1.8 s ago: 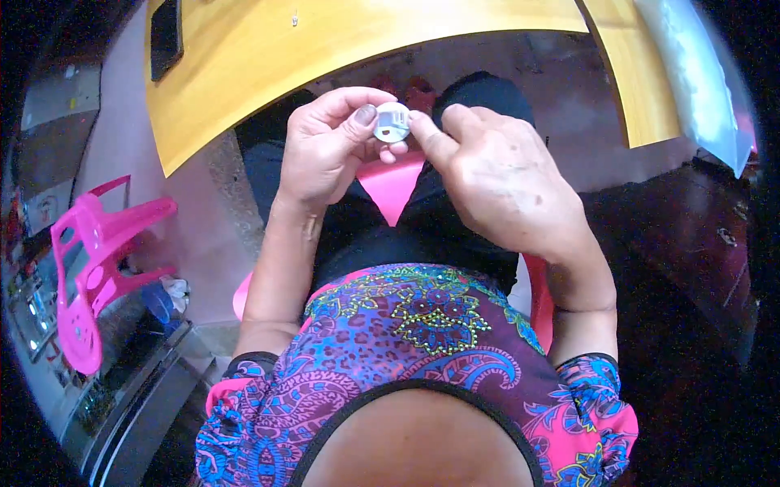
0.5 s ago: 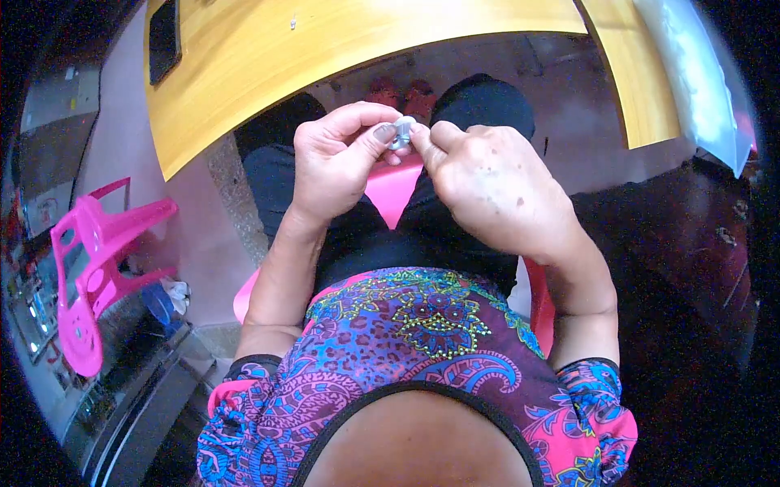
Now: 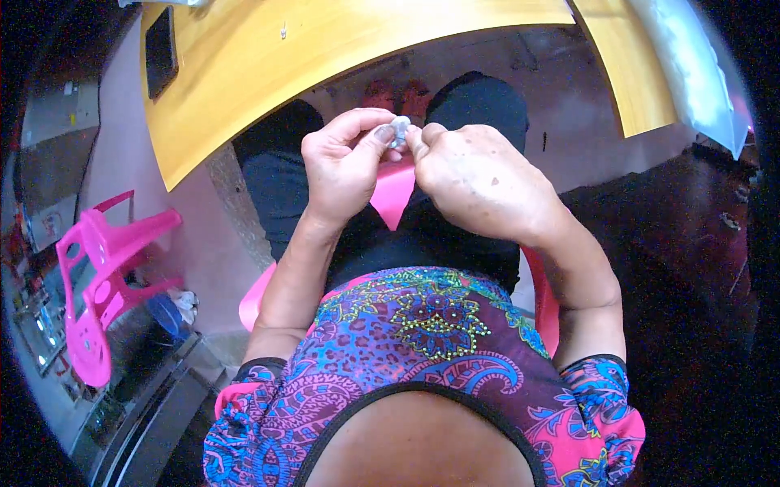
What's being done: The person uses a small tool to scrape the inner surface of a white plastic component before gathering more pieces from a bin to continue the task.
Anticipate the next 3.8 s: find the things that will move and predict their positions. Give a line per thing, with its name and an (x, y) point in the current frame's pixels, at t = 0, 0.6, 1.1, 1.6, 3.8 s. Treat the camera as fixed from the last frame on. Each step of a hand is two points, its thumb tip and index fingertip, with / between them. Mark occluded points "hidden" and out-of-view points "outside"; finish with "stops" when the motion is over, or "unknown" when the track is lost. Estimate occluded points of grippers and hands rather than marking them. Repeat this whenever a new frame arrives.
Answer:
small metal scraping tool: (406, 134) (396, 115) (393, 113) (395, 105) (396, 97)
round white plastic component: (399, 133) (367, 109) (384, 112) (362, 109) hidden
left hand: (391, 125)/(398, 119) (341, 104)/(360, 91) (373, 113)/(379, 96) (335, 104)/(353, 91) unknown
right hand: (439, 168)/(428, 144) (456, 153)/(418, 107) (439, 159)/(412, 108) (449, 147)/(419, 105) (443, 128)/(409, 92)

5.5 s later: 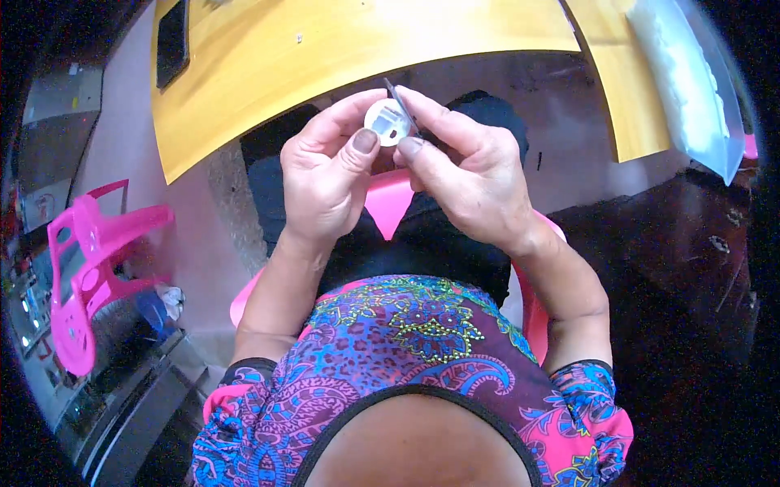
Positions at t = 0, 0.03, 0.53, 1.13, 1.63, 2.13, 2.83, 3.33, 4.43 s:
small metal scraping tool: (405, 111) (401, 109) (359, 137) (367, 134) (376, 123) (379, 120) (379, 119) (394, 136) (384, 123)
round white plastic component: (388, 123) (383, 123) (325, 121) (342, 125) (349, 115) (359, 118) (362, 122) (379, 139) (361, 117)
left hand: (373, 134)/(380, 93) (366, 133)/(376, 92) (302, 134)/(317, 90) (320, 141)/(334, 96) (326, 123)/(344, 92) (337, 124)/(351, 95) (346, 131)/(354, 96) (370, 147)/(376, 118) (353, 132)/(353, 90)
right hand: (410, 140)/(395, 93) (408, 141)/(394, 90) (402, 175)/(361, 121) (410, 166)/(365, 118) (413, 158)/(382, 127) (431, 154)/(389, 108) (429, 161)/(386, 113) (437, 171)/(399, 137) (420, 150)/(394, 120)

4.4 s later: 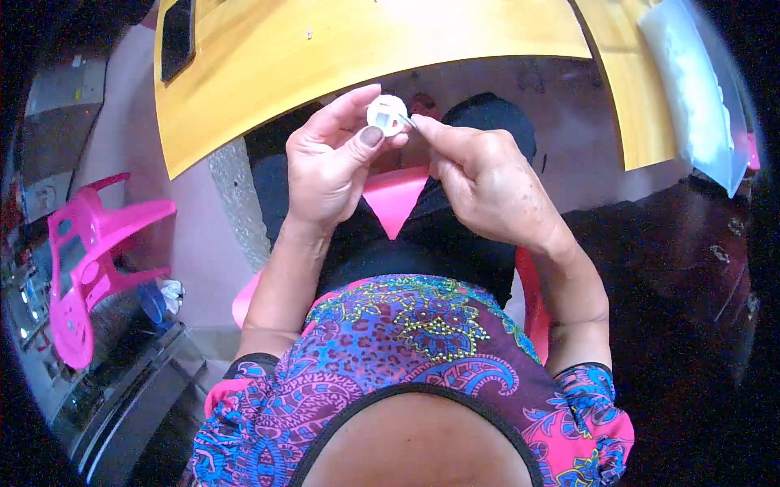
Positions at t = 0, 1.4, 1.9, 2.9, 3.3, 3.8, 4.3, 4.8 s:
small metal scraping tool: (408, 123) (410, 129) (407, 135) (411, 131) (413, 132) (410, 146) (415, 162) (426, 132)
round white plastic component: (386, 116) (392, 125) (394, 134) (376, 123) (391, 127) (396, 135) (408, 150) (391, 129)
left hand: (378, 130)/(378, 89) (380, 126)/(391, 104) (374, 131)/(396, 108) (351, 113)/(377, 102) (370, 121)/(386, 106) (378, 127)/(393, 111) (397, 142)/(410, 128) (369, 114)/(393, 111)
right hand: (443, 152)/(418, 121) (456, 165)/(430, 122) (452, 177)/(423, 134) (461, 175)/(435, 127) (456, 176)/(436, 130) (454, 184)/(431, 139) (449, 199)/(442, 176) (468, 180)/(455, 142)

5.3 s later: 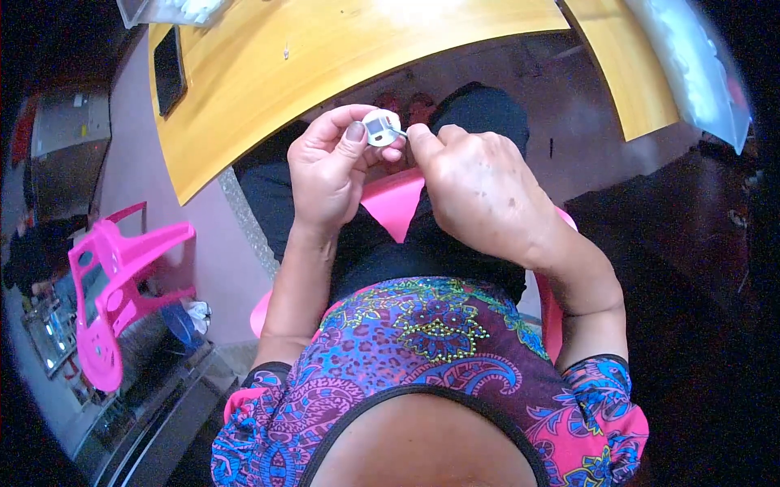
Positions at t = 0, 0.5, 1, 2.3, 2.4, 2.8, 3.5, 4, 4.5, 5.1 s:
small metal scraping tool: (402, 135) (403, 129) (406, 108) (409, 79) (411, 85) (422, 94) (377, 130) (383, 130) (377, 125) (385, 116)
round white plastic component: hidden hidden hidden (384, 120) (391, 124) (401, 139) (347, 118) (354, 119) (354, 121) (363, 116)
right hand: (445, 172)/(435, 150) (437, 159)/(427, 146) (443, 146)/(432, 118) (415, 118)/(406, 77) (415, 121)/(406, 80) (417, 128)/(412, 84) (428, 154)/(380, 116) (427, 151)/(384, 112) (424, 157)/(382, 122) (436, 149)/(395, 108)

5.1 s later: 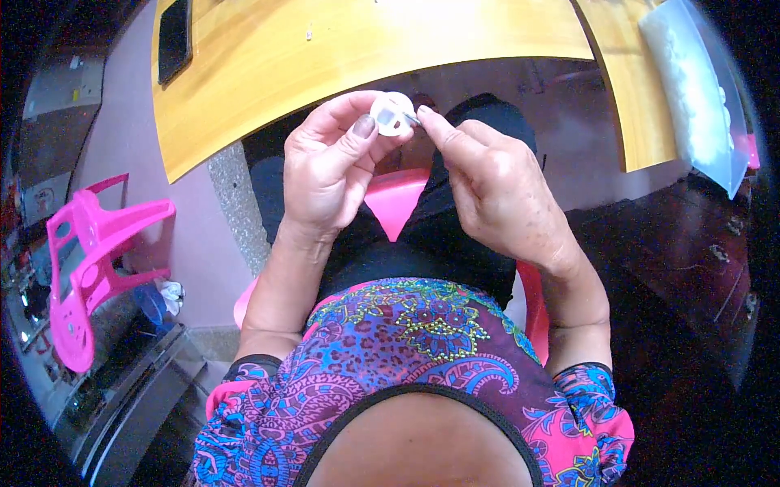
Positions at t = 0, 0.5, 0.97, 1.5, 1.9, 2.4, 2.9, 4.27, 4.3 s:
small metal scraping tool: (413, 118) (413, 122) (419, 137) (427, 130) (424, 128) (426, 134) (429, 131) (409, 129) (409, 129)
round white plastic component: (392, 114) (398, 121) (407, 140) (404, 124) (407, 124) (414, 134) (405, 124) (392, 118) (392, 118)
left hand: (367, 117)/(382, 96) (379, 129)/(391, 101) (397, 144)/(403, 120) (378, 119)/(396, 104) (381, 119)/(398, 103) (401, 133)/(409, 116) (385, 125)/(397, 102) (385, 133)/(386, 93) (385, 132)/(386, 93)
right hand: (459, 159)/(426, 112) (462, 167)/(429, 116) (452, 184)/(443, 137) (472, 181)/(450, 131) (470, 180)/(451, 126) (460, 182)/(454, 131) (469, 171)/(448, 134) (443, 169)/(416, 124) (444, 172)/(418, 124)

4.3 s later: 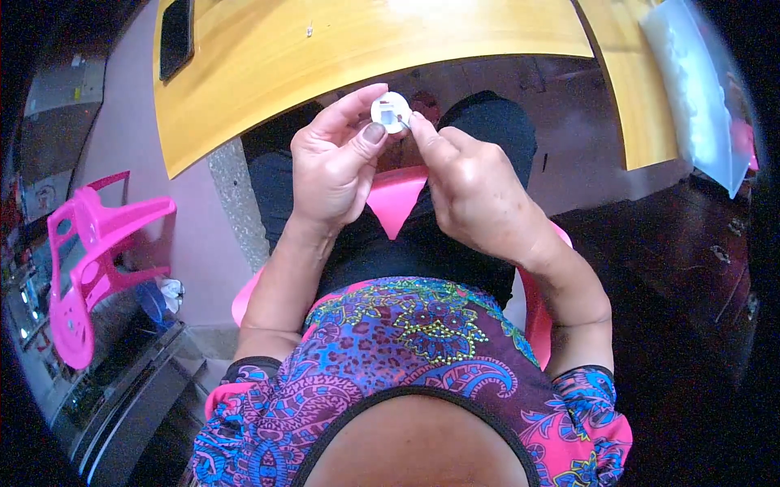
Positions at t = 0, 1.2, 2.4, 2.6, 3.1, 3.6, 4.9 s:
small metal scraping tool: (407, 123) (409, 138) (415, 142) (415, 151) (420, 128) (425, 107) (449, 87)
round white plastic component: (390, 112) (395, 129) (392, 138) (403, 138) (425, 151) hidden hidden
left hand: (383, 125)/(384, 87) (372, 114)/(402, 105) (368, 119)/(392, 114) (382, 126)/(402, 117) (424, 148)/(428, 145) unknown
right hand: (442, 166)/(416, 118) (458, 173)/(429, 130) (466, 184)/(438, 137) (462, 190)/(439, 140) (463, 187)/(449, 153) (470, 147)/(450, 104) (447, 126)/(440, 77)

